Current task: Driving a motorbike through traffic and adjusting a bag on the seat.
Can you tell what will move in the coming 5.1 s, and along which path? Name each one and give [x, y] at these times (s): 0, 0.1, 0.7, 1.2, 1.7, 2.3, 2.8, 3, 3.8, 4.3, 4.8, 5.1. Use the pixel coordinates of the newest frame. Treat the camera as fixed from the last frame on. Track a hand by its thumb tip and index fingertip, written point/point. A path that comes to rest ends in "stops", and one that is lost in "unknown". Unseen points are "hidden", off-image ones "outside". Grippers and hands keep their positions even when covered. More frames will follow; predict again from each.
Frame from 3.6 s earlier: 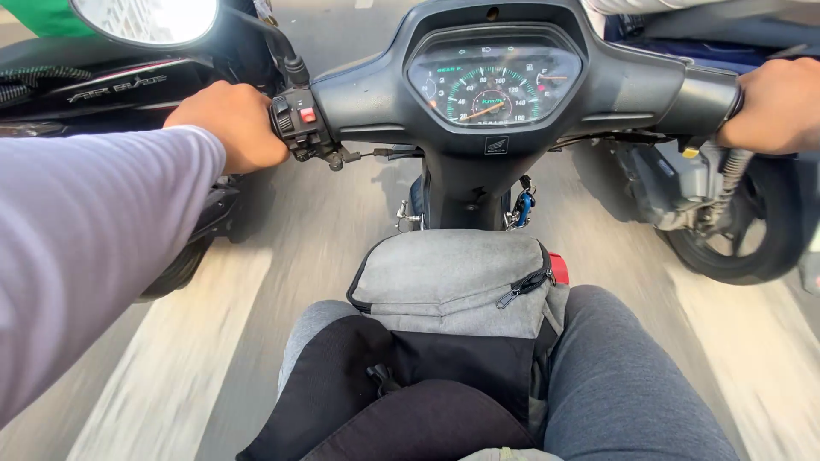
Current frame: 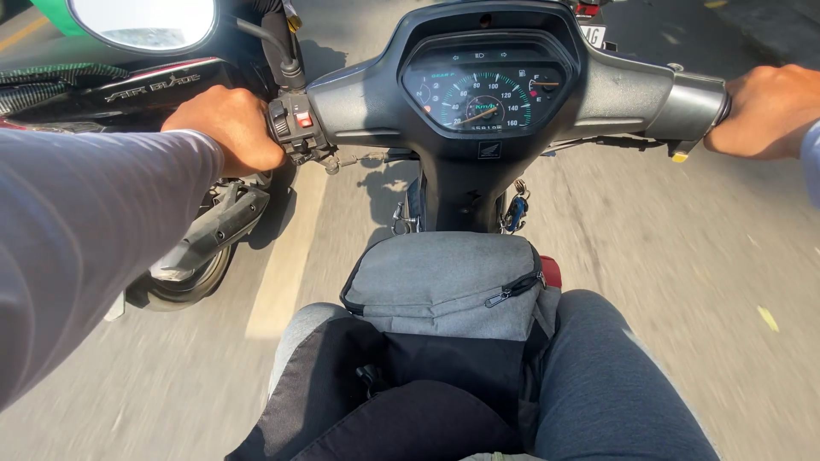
left hand: [270, 156]/[255, 148] [254, 159]/[251, 146] [249, 158]/[239, 144] [251, 160]/[244, 148] [258, 155]/[248, 147] stops

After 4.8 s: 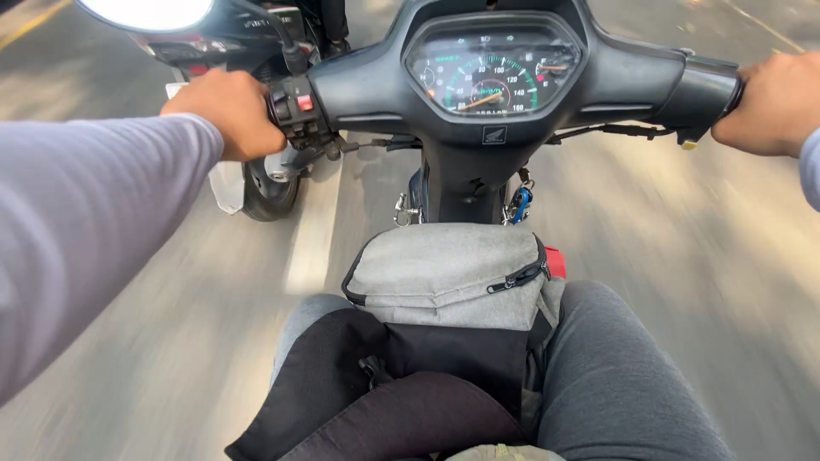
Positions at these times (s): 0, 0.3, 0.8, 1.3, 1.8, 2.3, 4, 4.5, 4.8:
right hand: [738, 122]/[747, 106] [730, 127]/[749, 109] [729, 135]/[737, 125] [729, 136]/[744, 127] [737, 132]/[750, 117] [732, 132]/[747, 112] unknown

